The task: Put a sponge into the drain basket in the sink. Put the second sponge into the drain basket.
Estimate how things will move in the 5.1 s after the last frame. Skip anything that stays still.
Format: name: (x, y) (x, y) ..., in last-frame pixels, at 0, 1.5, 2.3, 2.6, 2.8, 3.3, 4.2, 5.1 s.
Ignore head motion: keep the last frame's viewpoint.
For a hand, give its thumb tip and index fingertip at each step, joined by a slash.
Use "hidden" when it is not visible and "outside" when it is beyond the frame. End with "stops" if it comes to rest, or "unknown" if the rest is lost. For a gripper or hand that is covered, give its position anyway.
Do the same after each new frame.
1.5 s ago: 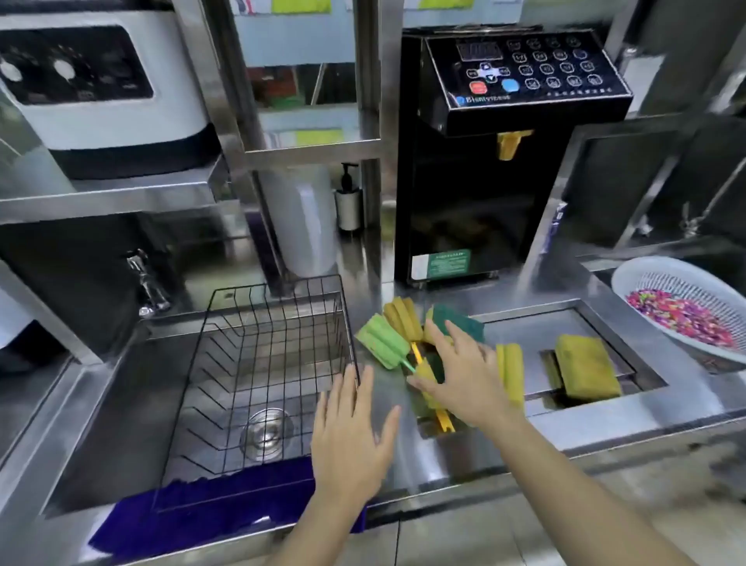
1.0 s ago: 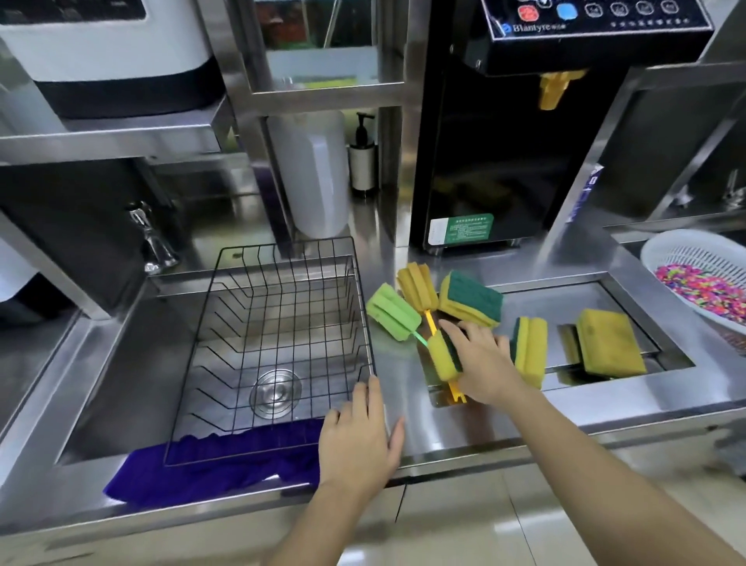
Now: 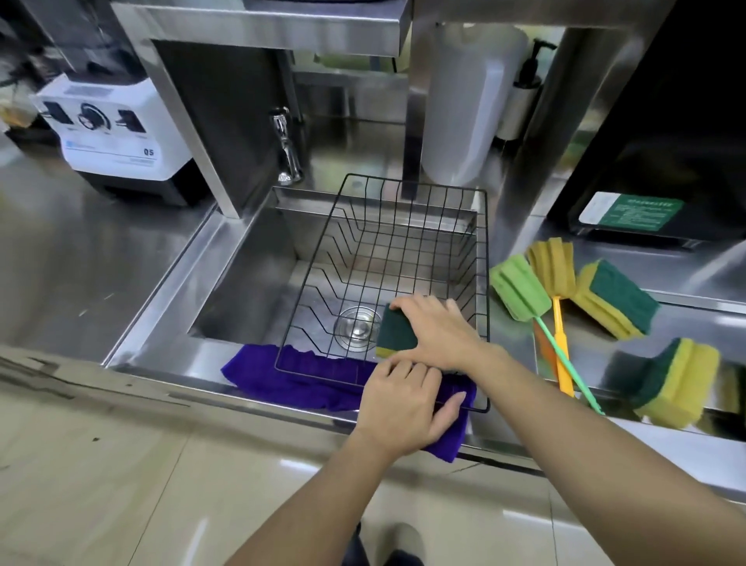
yellow and green sponge: (399, 333) (417, 346) stops
yellow and green sponge: (677, 380) (705, 377) (487, 258) (420, 258) (412, 270) (416, 303) (415, 305) (424, 302)
left hand: (454, 382)/(424, 381) (507, 393)/(465, 392) (488, 385)/(453, 378) (446, 370)/(418, 375) (446, 369)/(419, 375) (445, 367)/(417, 378) (444, 369)/(418, 379) (514, 404)/(495, 401)
right hand: (381, 355)/(390, 305) (631, 376)/(688, 344) (476, 250)/(507, 238) (417, 259)/(425, 224) (409, 267)/(422, 250) (413, 292)/(403, 277) (386, 325)/(385, 295) (734, 361)/outside

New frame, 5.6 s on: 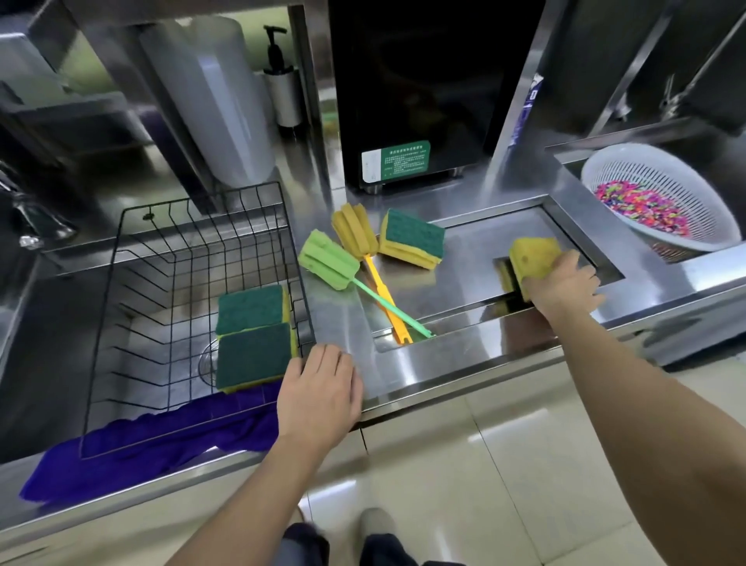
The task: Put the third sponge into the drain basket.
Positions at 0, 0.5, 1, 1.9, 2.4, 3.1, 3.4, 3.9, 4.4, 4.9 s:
yellow and green sponge: (535, 264) (377, 186) (222, 240) (194, 272) (178, 293) (206, 261) (234, 276) (234, 275) (247, 272) (247, 272)
left hand: (349, 367)/(337, 373) (335, 373)/(321, 360) (315, 390)/(287, 388) (314, 386)/(289, 388) (316, 387)/(291, 389) (315, 382)/(289, 389) (314, 385)/(286, 389) stops
right hand: (535, 280)/(564, 267) (398, 200)/(409, 190) (264, 224)/(263, 223) (236, 252)/(213, 249) (206, 290)/(191, 254) (210, 242)/(227, 251) (223, 260)/(231, 244) (252, 293)/(225, 255) (241, 317)/(216, 325) (287, 211)/(279, 194)

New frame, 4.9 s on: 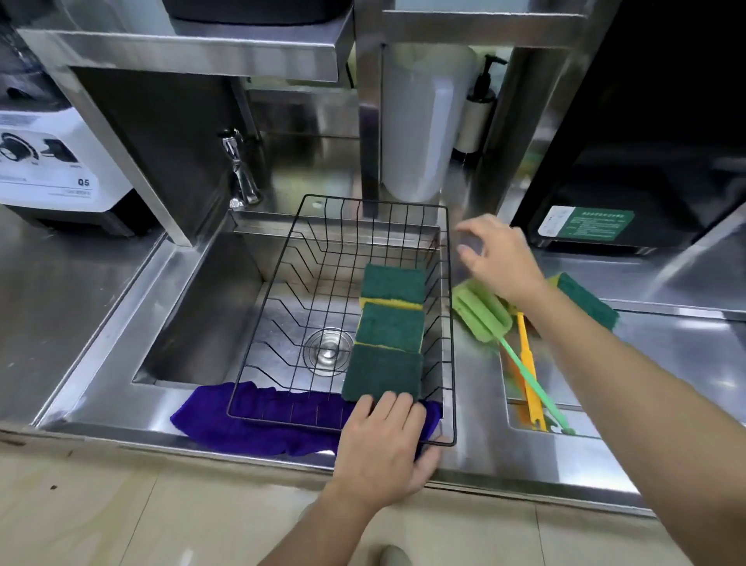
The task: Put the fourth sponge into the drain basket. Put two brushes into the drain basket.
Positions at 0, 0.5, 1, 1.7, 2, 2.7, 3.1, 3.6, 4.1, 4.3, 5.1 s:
yellow and green sponge: (585, 301) (568, 330) (551, 225) (388, 248) (388, 251) (396, 254) stops
green sponge brush: (501, 338) (501, 338) (501, 338) (501, 338) (501, 338) (501, 338) (495, 332) (514, 297) (437, 212) (368, 249) (318, 296)
left hand: (432, 433)/(408, 422) (433, 435)/(408, 418) (420, 403)/(386, 408) (414, 404)/(384, 412) stops
right hand: (460, 245)/(455, 225) (561, 353)/(577, 306) (532, 237)/(573, 208) (397, 264)/(403, 234) (395, 265)/(404, 248) (444, 233)/(448, 224) (473, 323)/(499, 295) (490, 301)/(518, 278) (422, 185)/(443, 201) (353, 226)/(370, 239) (312, 290)/(326, 291)

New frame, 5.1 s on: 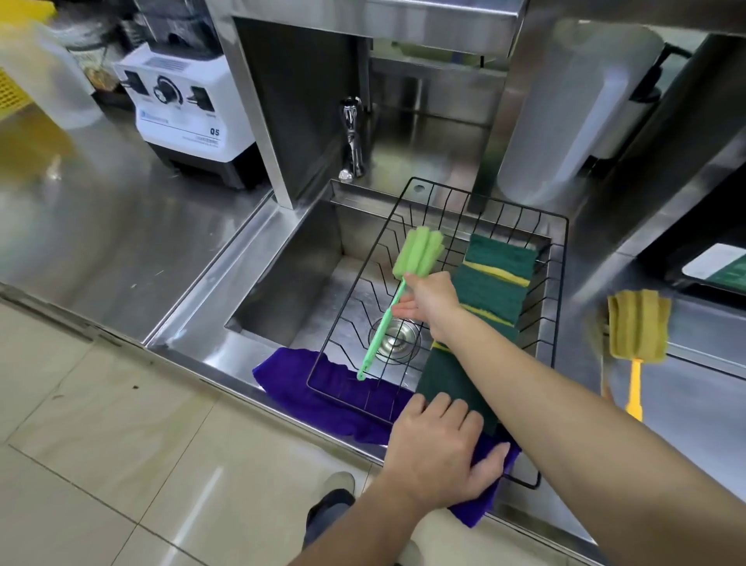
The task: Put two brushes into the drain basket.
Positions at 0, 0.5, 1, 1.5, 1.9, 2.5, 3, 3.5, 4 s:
yellow sponge brush: (636, 363) (636, 363) (636, 363) (706, 404) (740, 389) (548, 247) (428, 275) (433, 288) (432, 285)
left hand: (498, 433)/(461, 432) (497, 432)/(460, 432) (497, 432)/(458, 433) (521, 452)/(466, 435) (525, 457)/(470, 437) (471, 412)/(430, 414) stops
right hand: (402, 277)/(414, 281) (406, 288)/(410, 287) (576, 296)/(579, 299) (629, 391)/(647, 393) (659, 399)/(654, 413) (475, 267)/(485, 284) (408, 310)/(441, 269) (417, 322)/(415, 323) (421, 318)/(419, 330)

